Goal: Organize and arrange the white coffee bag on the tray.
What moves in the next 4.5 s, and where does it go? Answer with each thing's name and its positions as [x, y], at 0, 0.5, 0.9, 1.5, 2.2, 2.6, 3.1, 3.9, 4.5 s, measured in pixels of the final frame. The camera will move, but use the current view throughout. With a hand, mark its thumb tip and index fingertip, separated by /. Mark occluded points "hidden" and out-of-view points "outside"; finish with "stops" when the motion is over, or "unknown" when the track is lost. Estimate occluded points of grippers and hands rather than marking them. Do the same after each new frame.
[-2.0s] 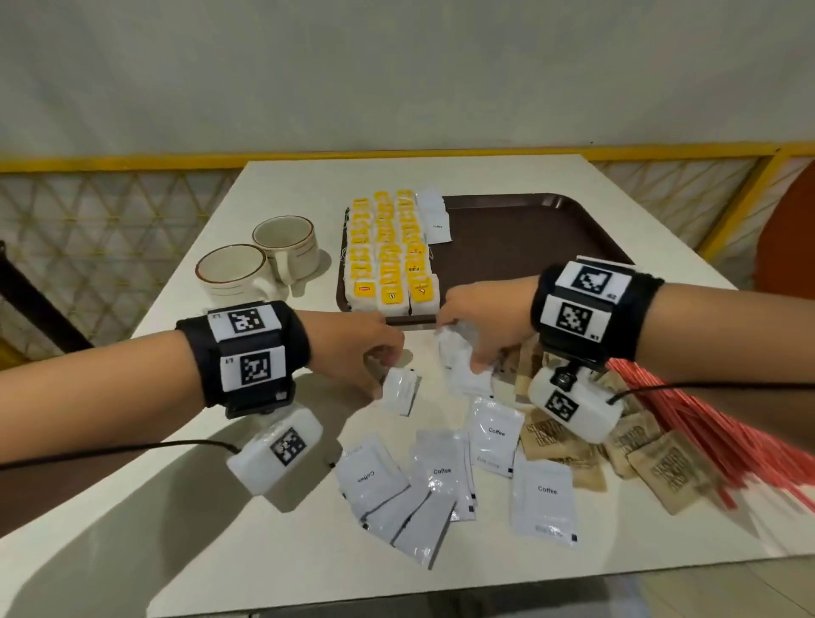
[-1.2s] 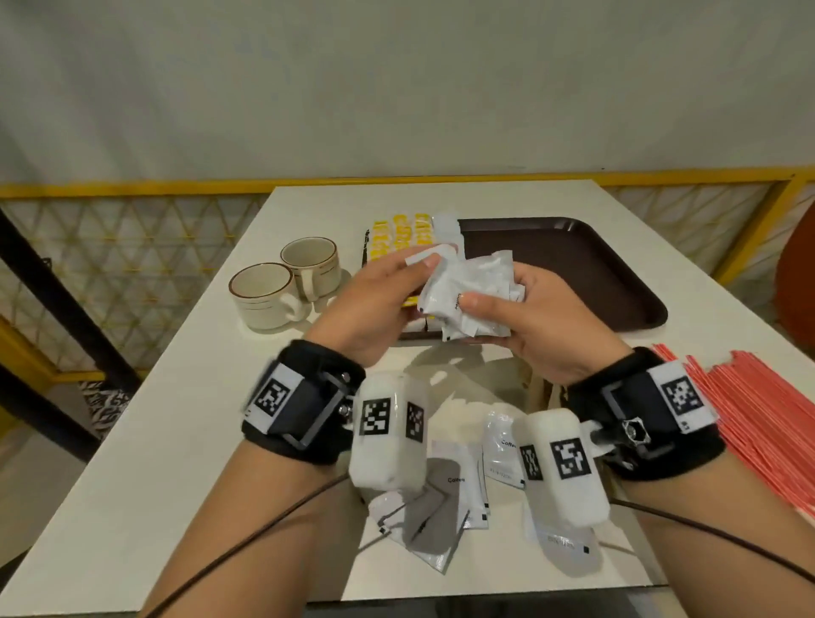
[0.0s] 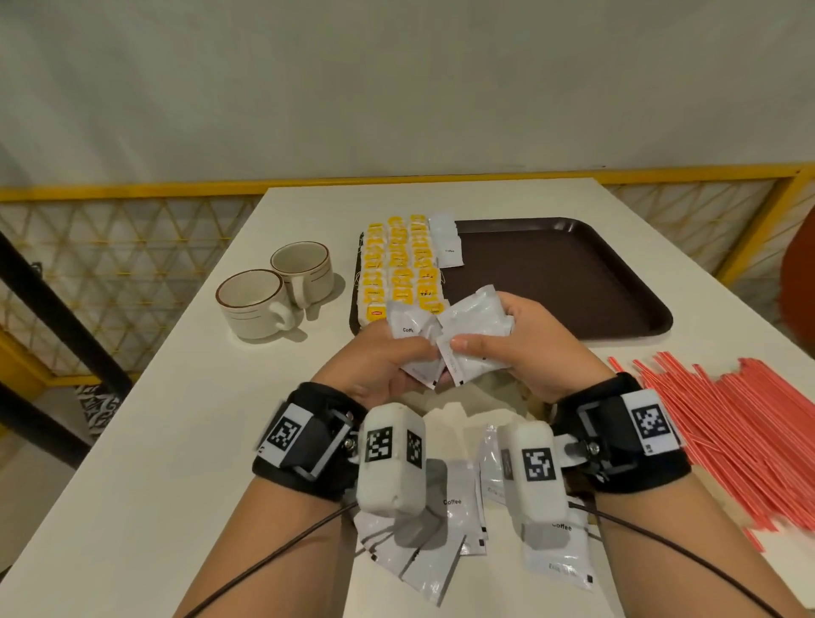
bunch of white coffee sachets: [456, 335] [471, 322] [463, 317] [476, 302] [457, 336] [461, 321] [442, 321] [447, 319] [429, 347]
left hand: [447, 351]/[460, 330] [458, 346]/[465, 324] [449, 325]/[451, 308] [428, 303]/[441, 318] [436, 309]/[451, 317] [441, 328]/[454, 332] [428, 312]/[423, 299] [438, 327]/[437, 309] [441, 301]/[472, 331]
right hand: [452, 341]/[452, 313] [461, 326]/[473, 299] [481, 296]/[474, 283] [481, 297]/[487, 278] [457, 333]/[457, 322] [469, 318]/[465, 297] [454, 334]/[460, 300] [488, 308]/[472, 287] [443, 333]/[446, 310]

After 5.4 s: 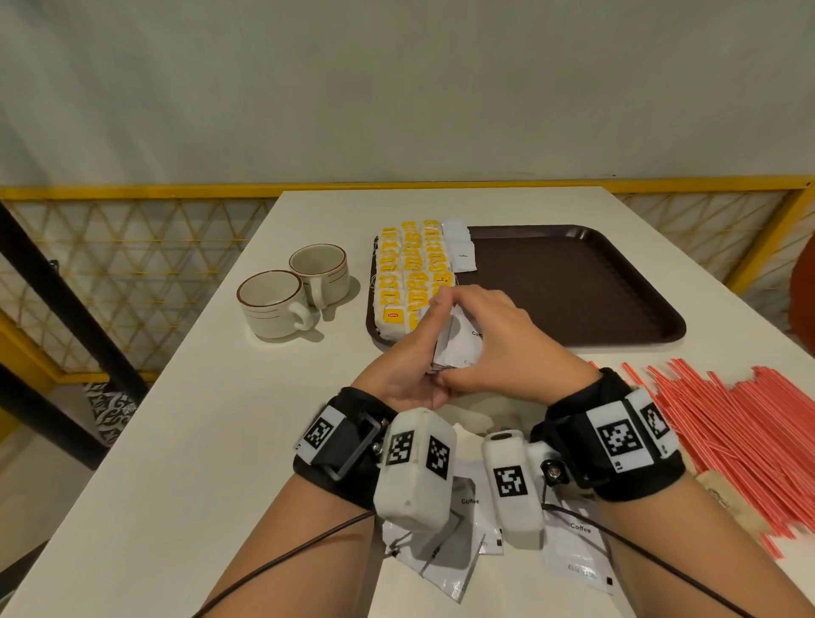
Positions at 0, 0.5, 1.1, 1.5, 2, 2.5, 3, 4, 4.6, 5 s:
bunch of white coffee sachets: [458, 342] [445, 335] [463, 349] [463, 354] [465, 330] [489, 284] [482, 260] [475, 249] stops
left hand: [448, 291]/[486, 314] [483, 326]/[487, 322] [469, 303]/[502, 343] [490, 342]/[500, 353] [466, 298]/[479, 310] [495, 287]/[474, 278] [483, 268]/[478, 243] [462, 235]/[465, 235] [464, 235]/[460, 234] [472, 234]/[466, 233]
right hand: [434, 372]/[430, 294] [445, 389]/[427, 289] [479, 337]/[464, 315] [482, 359]/[477, 337] [493, 324]/[494, 317] [502, 271]/[499, 263] [498, 260]/[484, 245] [484, 253]/[475, 250] [482, 251]/[470, 248] [486, 253]/[482, 245]

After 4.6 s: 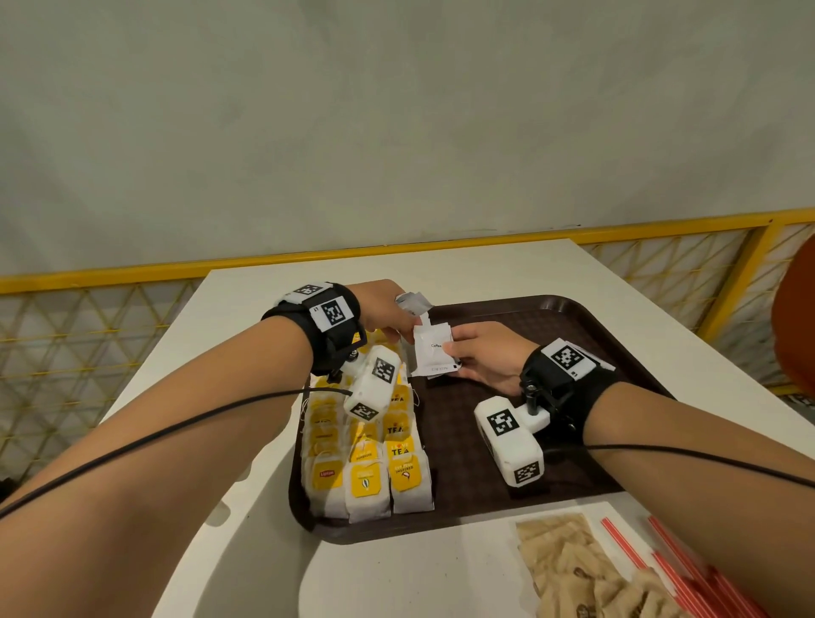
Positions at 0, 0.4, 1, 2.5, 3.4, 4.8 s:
bunch of white coffee sachets: [432, 347] [437, 346] [425, 367] [425, 370] [425, 370] [450, 350]
left hand: [420, 331]/[416, 328] [430, 330]/[423, 328] [412, 335]/[400, 332] [397, 319]/[377, 330] [392, 319]/[375, 334] [445, 341]/[449, 332]
right hand: [445, 348]/[430, 344] [450, 351]/[444, 340] [445, 364]/[448, 365] [448, 346]/[438, 331] [441, 362]/[432, 337] [454, 346]/[445, 347]

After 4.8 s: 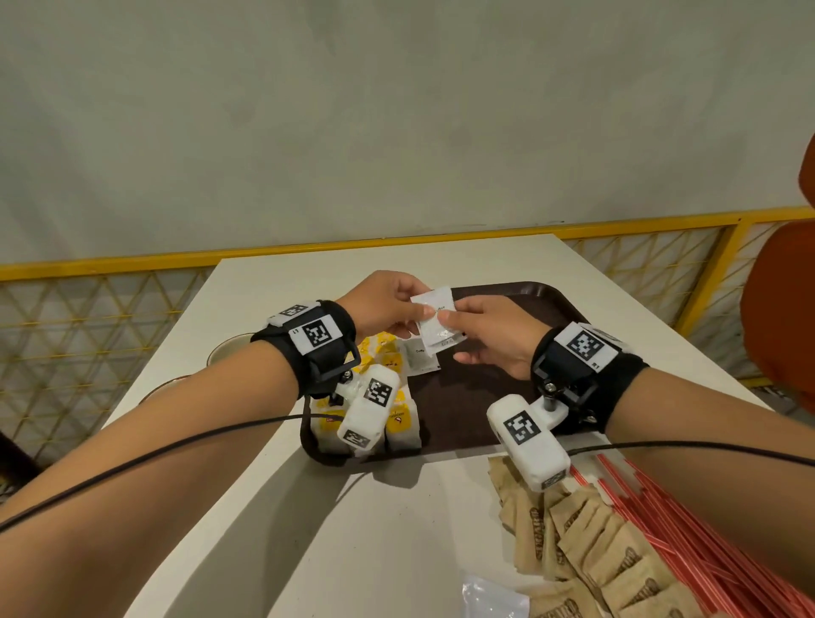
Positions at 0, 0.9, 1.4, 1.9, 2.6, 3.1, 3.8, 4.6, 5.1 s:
bunch of white coffee sachets: [437, 320] [431, 361] [432, 369] [431, 375] [430, 377] [430, 377] [429, 370] stops
left hand: [432, 311]/[436, 304] [413, 334]/[414, 333] [406, 328]/[409, 328] [418, 346]/[412, 346] [406, 344]/[393, 335] [421, 345]/[397, 336] [418, 344]/[409, 335] [366, 295]/[389, 301] [360, 301]/[382, 308]
right hand: [439, 315]/[433, 317] [442, 365]/[445, 355] [444, 373]/[443, 361] [443, 384]/[442, 363] [437, 386]/[438, 364] [435, 382]/[439, 361] [430, 380]/[440, 354] [430, 365]/[429, 336] [433, 345]/[433, 312]

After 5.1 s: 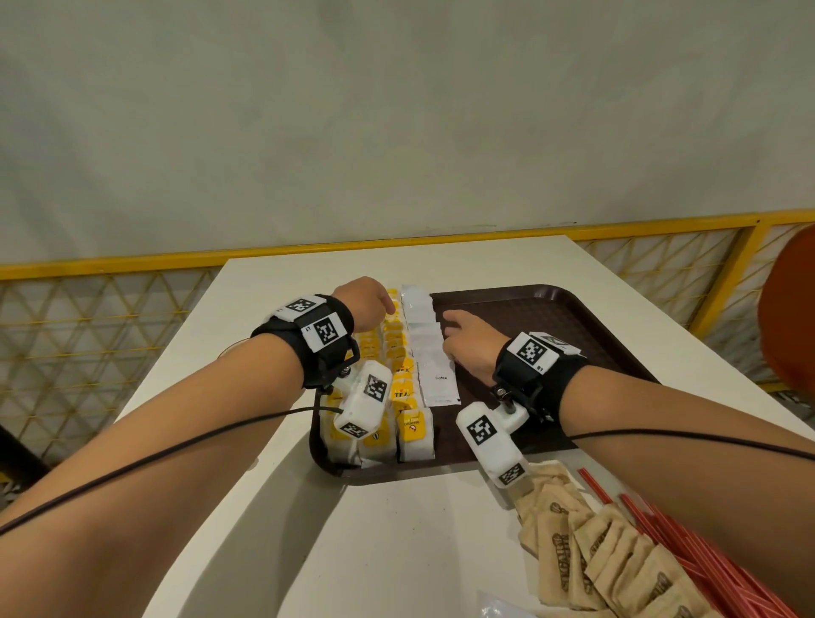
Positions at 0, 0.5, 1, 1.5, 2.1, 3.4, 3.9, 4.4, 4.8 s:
left hand: [370, 304]/[393, 311] [374, 309]/[394, 315] [374, 308]/[394, 313] [372, 310]/[394, 316] [372, 314]/[396, 320] [407, 310]/[398, 307] [409, 319]/[400, 308] [407, 308]/[395, 304] [400, 297]/[397, 300]
right hand: [446, 351]/[445, 316] [448, 373]/[449, 350] [446, 391]/[441, 353] [446, 381]/[447, 345] [463, 337]/[453, 322] [444, 319]/[437, 307] [447, 317]/[438, 311] [448, 317]/[438, 308] [440, 316]/[427, 305]

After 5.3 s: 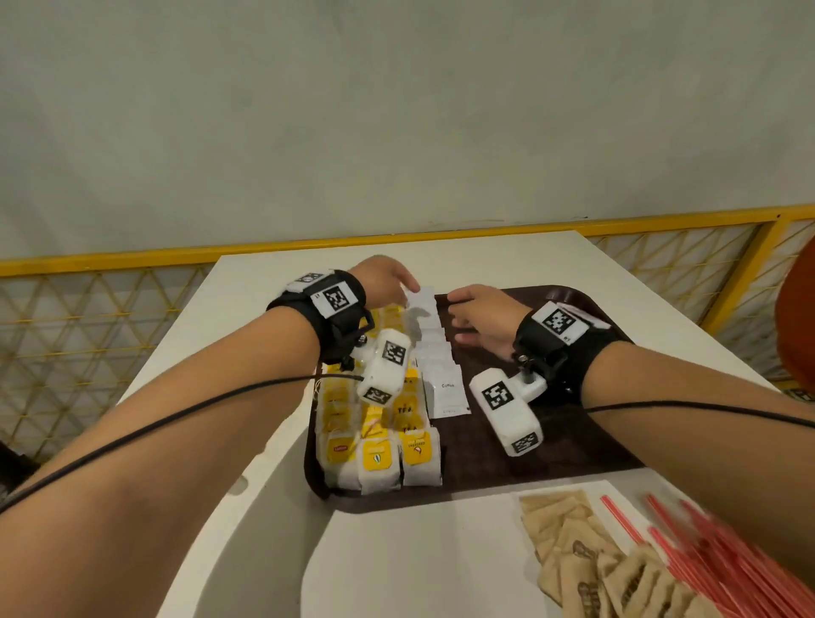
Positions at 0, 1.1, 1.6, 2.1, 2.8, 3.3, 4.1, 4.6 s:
bunch of white coffee sachets: hidden outside outside [395, 579] [441, 480] [452, 456] [474, 439] [448, 457]
single white coffee sachet: hidden hidden hidden hidden hidden outside outside [358, 533]
left hand: [404, 295]/[418, 292] outside outside outside [437, 527]/[445, 500] [388, 490]/[405, 503] [401, 586]/[396, 589] [359, 477]/[320, 456]
right hand: [455, 315]/[444, 299] outside outside outside [431, 530]/[400, 488] [457, 502]/[437, 474] [484, 489]/[458, 448] [458, 522]/[428, 470]

